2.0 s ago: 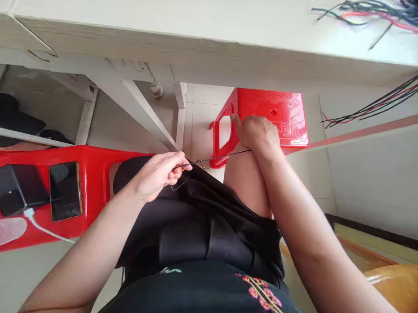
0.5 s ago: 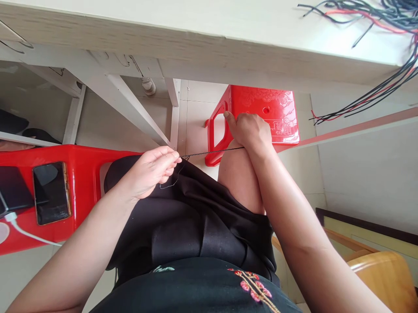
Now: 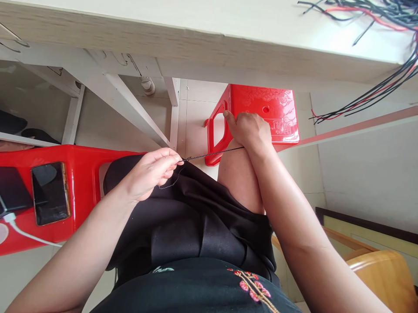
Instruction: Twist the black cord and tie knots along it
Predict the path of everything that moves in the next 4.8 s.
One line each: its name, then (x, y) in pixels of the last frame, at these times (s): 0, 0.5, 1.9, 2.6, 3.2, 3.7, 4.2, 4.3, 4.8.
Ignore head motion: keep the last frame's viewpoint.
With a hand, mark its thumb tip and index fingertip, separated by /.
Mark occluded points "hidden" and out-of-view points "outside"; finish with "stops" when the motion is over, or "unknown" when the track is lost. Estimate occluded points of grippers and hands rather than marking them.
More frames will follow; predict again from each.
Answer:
left hand: (180, 161)/(177, 165) (182, 161)/(177, 165) (181, 156)/(181, 163) (181, 162)/(176, 165) (183, 172)/(176, 169) (183, 161)/(177, 166) (181, 156)/(177, 164) (181, 159)/(176, 165) (183, 164)/(176, 164)

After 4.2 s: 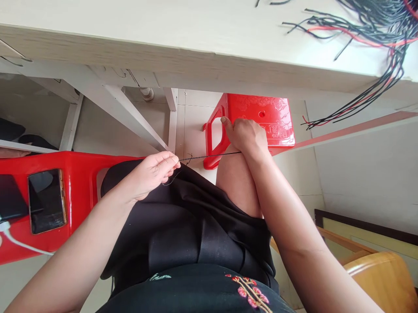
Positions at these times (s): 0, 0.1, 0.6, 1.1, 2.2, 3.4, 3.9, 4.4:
thin black cord: (195, 157) (195, 159) (196, 160) (194, 160) (197, 158) (241, 152) (247, 158) (250, 189)
left hand: (179, 162)/(175, 170) (179, 165)/(174, 171) (181, 170)/(174, 170) (180, 164)/(178, 171) (184, 160)/(183, 168) (242, 155)/(240, 159) (261, 151)/(250, 158) (261, 188)/(245, 191)
right hand: (223, 117)/(231, 135) (223, 117)/(231, 135) (224, 116)/(231, 136) (224, 117)/(231, 135) (224, 113)/(231, 135) (264, 96)/(239, 95) (264, 159)/(251, 146) unknown

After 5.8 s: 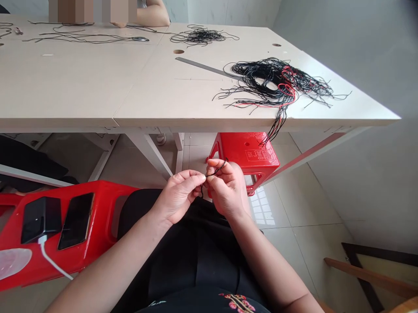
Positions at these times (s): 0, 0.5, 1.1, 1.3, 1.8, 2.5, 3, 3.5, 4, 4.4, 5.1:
thin black cord: (207, 177) (214, 180) (211, 180) (208, 185) (206, 192) (204, 184) (206, 187) (206, 183) (211, 180) (209, 181) (209, 188)
left hand: (207, 177)/(203, 181) (209, 188)/(204, 195) (206, 183)/(201, 187) (209, 185)/(204, 188) (206, 181)/(203, 187) (200, 173)/(197, 177) (206, 178)/(202, 183) (205, 178)/(202, 185) (213, 186)/(211, 192) (210, 185)/(209, 191) (206, 178)/(210, 181)
right hand: (208, 177)/(210, 164) (226, 169)/(232, 161) (246, 179)/(250, 176) (213, 190)/(214, 186) (213, 189)/(213, 198) (205, 188)/(205, 191) (211, 194)/(209, 192) (217, 187)/(216, 188) (208, 190)/(207, 182) (211, 178)/(215, 191) (215, 178)/(216, 188)

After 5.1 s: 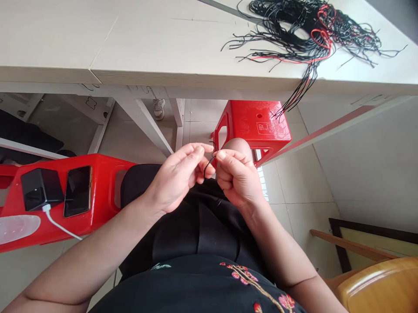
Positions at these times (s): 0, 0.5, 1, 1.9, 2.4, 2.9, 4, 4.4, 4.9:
thin black cord: (210, 162) (210, 154) (210, 157) (203, 142) (212, 143) (213, 122) (162, 17) (165, 19) (166, 24)
left hand: (208, 150)/(213, 154) (189, 164)/(190, 161) (191, 172)/(200, 163) (205, 129)/(203, 140) (216, 133)/(217, 140) (188, 119)/(182, 126) (156, 28)/(151, 21) (157, 29)/(149, 15) (161, 31)/(149, 12)
right hand: (219, 151)/(219, 162) (240, 138)/(252, 155) (244, 134)/(250, 144) (207, 152)/(202, 159) (209, 155)/(208, 165) (264, 113)/(270, 129) (231, 23)/(230, 23) (230, 26)/(231, 26) (228, 33)/(231, 26)

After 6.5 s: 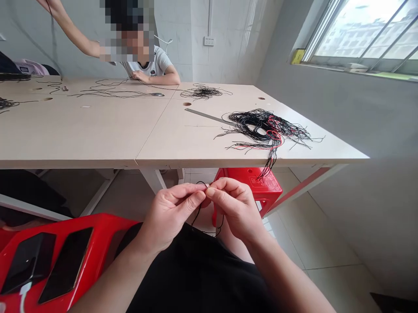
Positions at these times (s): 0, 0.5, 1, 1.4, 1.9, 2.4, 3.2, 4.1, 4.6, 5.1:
thin black cord: (205, 190) (211, 193) (214, 191) (213, 187) (213, 199) (208, 205) (238, 217) (253, 235) (243, 225) (242, 239)
left hand: (206, 193)/(208, 189) (213, 200)/(214, 195) (212, 196)/(215, 197) (209, 191)/(212, 192) (217, 200)/(215, 204) (215, 204)/(209, 210) (247, 227)/(243, 230) (255, 231)/(250, 237) (245, 227)/(241, 234) (237, 231)/(234, 240)
right hand: (206, 190)/(211, 198) (210, 197)/(212, 205) (216, 196)/(210, 201) (214, 195)/(212, 203) (215, 199)/(213, 201) (210, 203)/(209, 205) (276, 231)/(271, 219) (255, 234)/(252, 241) (243, 235)/(243, 226) (269, 238)/(267, 242)

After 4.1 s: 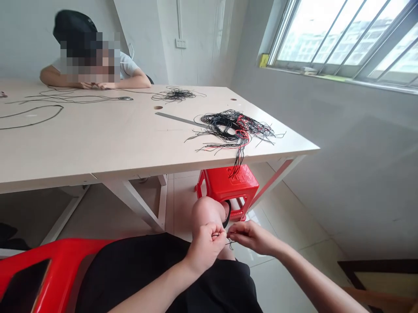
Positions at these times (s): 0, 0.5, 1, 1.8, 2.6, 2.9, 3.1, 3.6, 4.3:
thin black cord: (228, 237) (221, 229) (221, 242) (216, 223) (203, 219) (202, 218) (202, 216) (203, 214) (203, 211)
left hand: (229, 234)/(225, 241) (221, 231)/(218, 238) (216, 235)/(213, 245) (214, 227)/(213, 232) (204, 219)/(200, 222) (203, 217)/(199, 219) (202, 216)/(198, 218) (203, 215)/(197, 216) (203, 212)/(198, 214)
right hand: (230, 236)/(229, 243) (222, 239)/(222, 229) (247, 236)/(247, 240) (213, 205)/(217, 192) (195, 193)/(204, 182) (194, 191)/(203, 179) (193, 190)/(203, 178) (193, 185)/(204, 177) (193, 184)/(205, 176)

